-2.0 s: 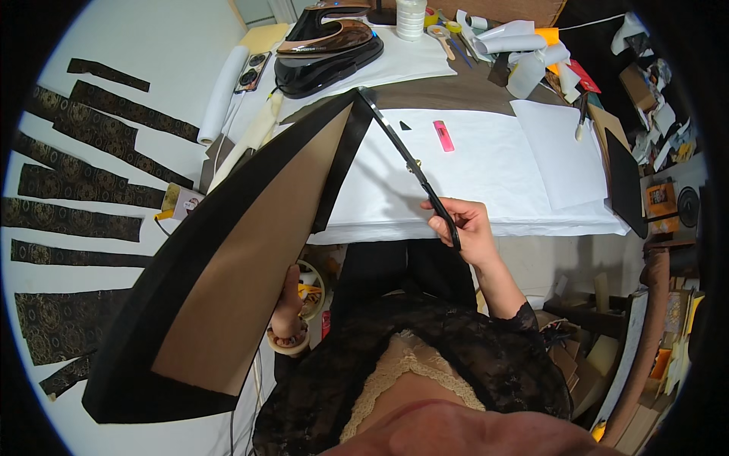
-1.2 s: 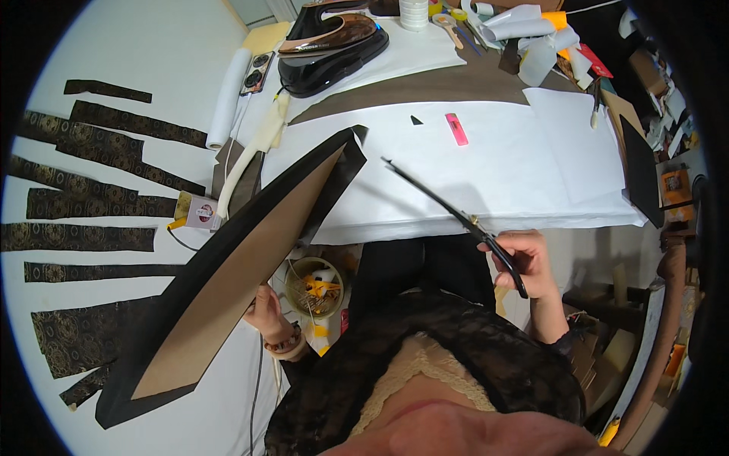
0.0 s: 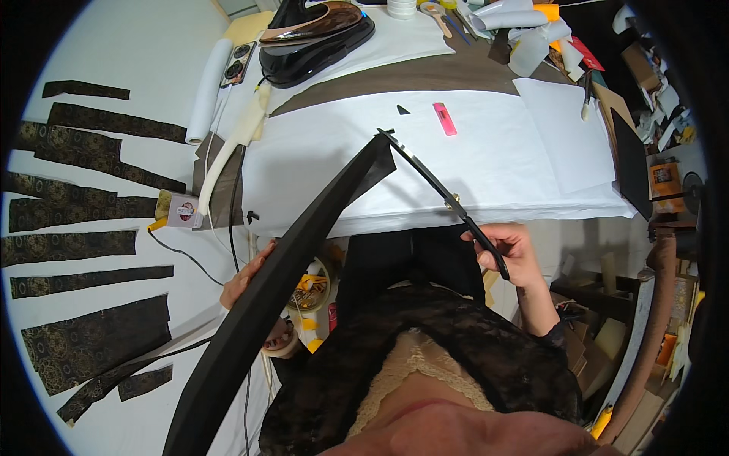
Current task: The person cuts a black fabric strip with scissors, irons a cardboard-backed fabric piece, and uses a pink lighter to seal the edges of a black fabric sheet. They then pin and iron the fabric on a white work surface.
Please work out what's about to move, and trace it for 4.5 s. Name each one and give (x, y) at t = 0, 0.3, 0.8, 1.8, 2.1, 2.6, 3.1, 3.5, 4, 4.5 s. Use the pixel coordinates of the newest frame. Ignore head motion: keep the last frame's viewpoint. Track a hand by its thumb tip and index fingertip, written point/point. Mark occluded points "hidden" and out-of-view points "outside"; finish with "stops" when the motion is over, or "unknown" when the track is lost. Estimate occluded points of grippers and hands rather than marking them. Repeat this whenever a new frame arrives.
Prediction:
cardboard panel covered in black fabric: (264, 291) (268, 292) (268, 290) (262, 292) (263, 292) (264, 289) (264, 287) (263, 287) (263, 289) (288, 180)
large black scissors: (453, 204) (453, 205) (456, 203) (456, 199) (461, 196) (452, 206) (447, 202) (453, 201) (465, 189) (496, 169)
triangular black fabric scrap: hidden hidden hidden hidden hidden hidden hidden (399, 144) (411, 132) (445, 113)
left hand: (249, 295)/(247, 275) (264, 297)/(244, 279) (256, 298)/(242, 279) (262, 294)/(240, 278) (250, 309)/(239, 280) (261, 295)/(242, 281) (259, 296)/(242, 275) (256, 285)/(242, 275) (259, 293)/(243, 278) (293, 233)/(280, 216)
right hand: (474, 260)/(468, 234) (473, 261)/(468, 236) (472, 258)/(467, 233) (476, 255)/(473, 229) (477, 252)/(475, 226) (470, 260)/(466, 235) (465, 256)/(464, 232) (470, 254)/(468, 228) (478, 244)/(483, 217) (505, 217)/(520, 193)

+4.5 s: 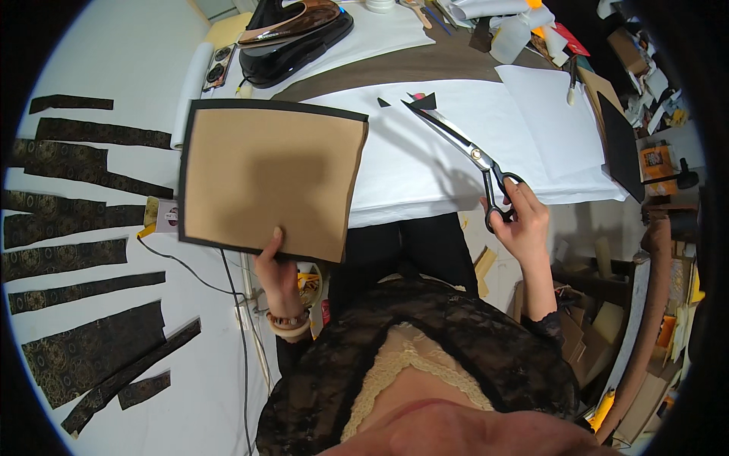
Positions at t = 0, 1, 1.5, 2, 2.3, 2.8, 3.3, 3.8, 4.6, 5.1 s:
cardboard panel covered in black fabric: (271, 179) (306, 177) (306, 177) (306, 177) (306, 177) (306, 177) (306, 177) (305, 180) (307, 170) (309, 159)
large black scissors: (478, 156) (451, 201) (451, 192) (454, 189) (465, 192) (499, 145) (489, 129) stops
triangular black fabric scrap: (425, 103) (389, 170) (392, 156) hidden hidden hidden hidden hidden hidden hidden
left hand: (279, 232)/(265, 216) (379, 168)/(380, 157) (369, 141)/(371, 147) (403, 126)/(398, 129) (379, 104)/(373, 99) (260, 153)/(258, 131) (276, 289)/(283, 293) (276, 281)/(277, 283) (235, 194)/(237, 190) (227, 196)/(234, 193)
right hand: (491, 204)/(505, 179) (486, 237)/(491, 207) (483, 233)/(491, 202) (485, 230)/(491, 200) (490, 233)/(495, 208) (505, 182)/(515, 166) (502, 152)/(508, 136) (370, 213)/(362, 223) (375, 196)/(373, 188) (380, 183)/(380, 172)

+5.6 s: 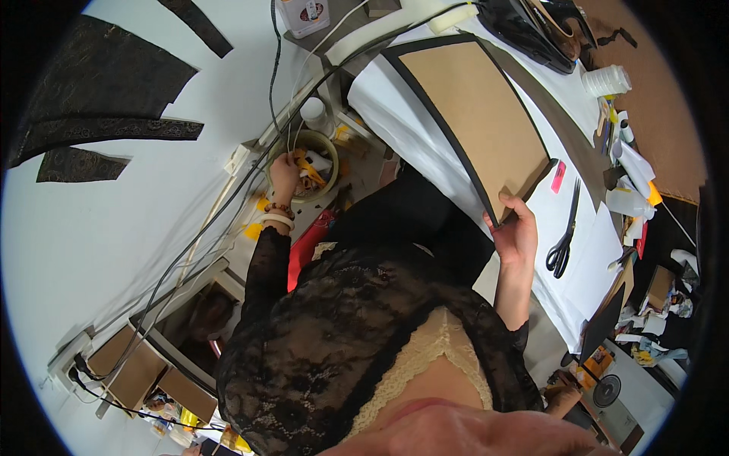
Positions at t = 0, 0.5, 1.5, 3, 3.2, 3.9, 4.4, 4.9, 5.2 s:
cardboard panel covered in black fabric: (476, 120) (477, 124) (460, 15) (539, 71) (547, 78) (539, 76) (503, 56) (465, 145) (451, 140)
black and copper cordless iron: (549, 25) (557, 20) (575, 10) (583, 238) (594, 239) (600, 244) (564, 236) (567, 256) (547, 243)
left hand: (295, 155)/(292, 159) (399, 175)/(413, 170) (467, 81)/(475, 56) (532, 237)/(543, 223) (533, 249)/(542, 231) (512, 259)/(518, 246) (530, 206)/(523, 208) (460, 208)/(466, 193) (445, 202)/(452, 192)
right hand: (506, 197)/(503, 185) (504, 195)/(495, 185) (581, 14)/(594, 9) (617, 264)/(601, 246) (626, 263)/(610, 245) (628, 272)/(615, 262) (605, 274)/(591, 266) (592, 240)/(596, 235) (569, 218)/(574, 211)

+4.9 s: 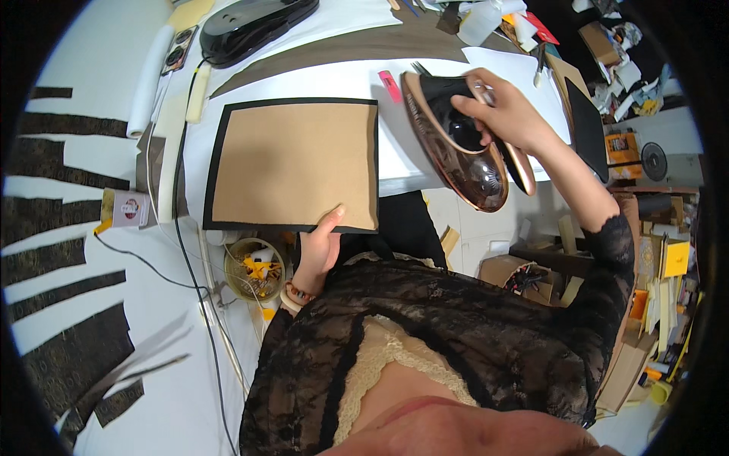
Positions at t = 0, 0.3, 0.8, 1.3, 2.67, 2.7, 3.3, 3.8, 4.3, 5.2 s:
cardboard panel covered in black fabric: (296, 163) (289, 168) (290, 171) (292, 172) (262, 143) (263, 142) (269, 140) (257, 134) (270, 130) (227, 46)
black and copper cordless iron: (458, 139) (437, 150) (420, 141) (405, 151) (344, 162) (346, 162) (352, 207) (328, 161) outside outside
left hand: (337, 209)/(334, 192) (329, 215)/(330, 199) (337, 222)/(331, 204) (338, 221)/(330, 203) (293, 187)/(316, 188) (293, 187)/(317, 189) (275, 188)/(313, 192) (264, 195)/(315, 196) (311, 204)/(322, 178) (176, 52)/(170, 41)
right hand: (456, 102)/(463, 90) (421, 110)/(426, 96) (394, 104)/(401, 84) (379, 116)/(390, 93) (344, 188)/(332, 164) (342, 185)/(332, 161) (335, 203)/(327, 179) (280, 147)/(285, 119) outside outside

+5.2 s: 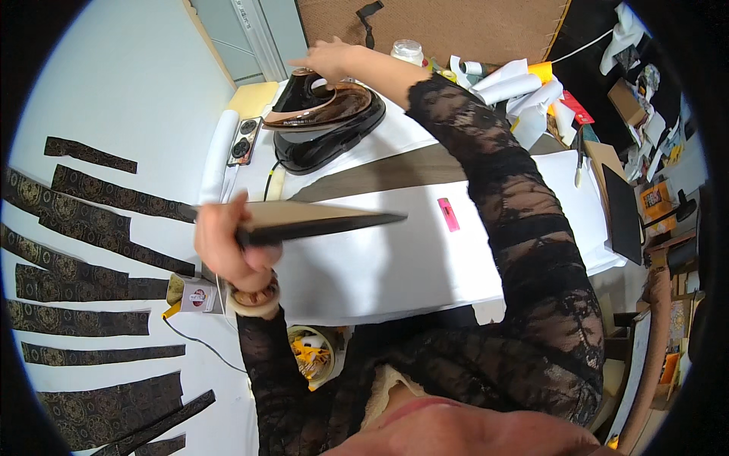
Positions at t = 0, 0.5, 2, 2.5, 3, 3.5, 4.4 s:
cardboard panel covered in black fabric: (302, 220) (320, 288) (352, 285) (336, 303) (316, 308) (317, 314) (316, 327)
black and copper cordless iron: (317, 103) (309, 104) (347, 114) stops
pink lighter: (448, 214) (448, 214) (448, 214) (429, 207) (441, 276) (437, 286) (421, 292)
left hand: (256, 227)/(243, 197) (205, 277)/(234, 181) (359, 188)/(331, 220) (407, 210)/(361, 228) (375, 237)/(345, 265) (368, 256)/(339, 282) (354, 289)/(330, 311)
right hand: (315, 82)/(294, 64) (315, 90)/(300, 70) (437, 238)/(426, 239) (431, 209)/(431, 221) (452, 244)/(445, 292) (451, 258)/(444, 301) (415, 313)/(430, 320)

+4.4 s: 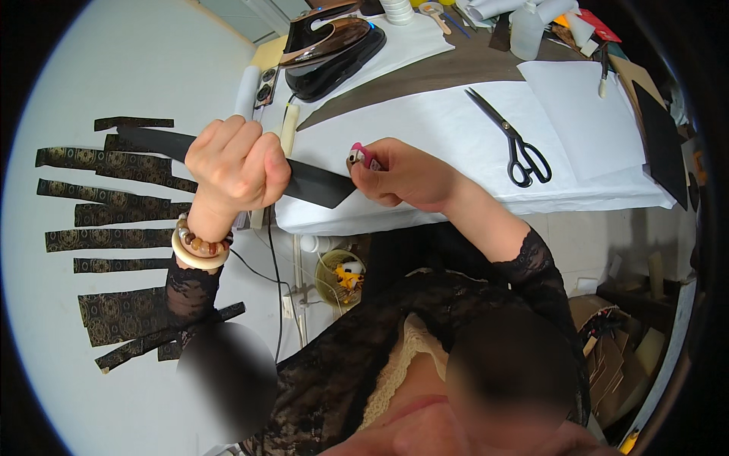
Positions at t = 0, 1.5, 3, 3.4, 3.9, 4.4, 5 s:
cardboard panel covered in black fabric: (245, 169) (207, 187) (254, 168) (224, 213) (223, 209) (222, 210) (228, 211)
pink lighter: (363, 157) (348, 179) (365, 182) (330, 205) (317, 211) (322, 199) (318, 176)
left hand: (273, 140)/(258, 159) (240, 143)/(225, 168) (255, 206)/(248, 176) (223, 240)/(219, 220) (221, 245)/(215, 221) (224, 245)/(216, 221) (219, 248)/(214, 225)
right hand: (346, 170)/(375, 187) (342, 144)/(359, 194) (362, 150)/(367, 196) (320, 178)/(342, 215) (309, 184)/(336, 226) (296, 203)/(326, 222) (304, 173)/(295, 214)

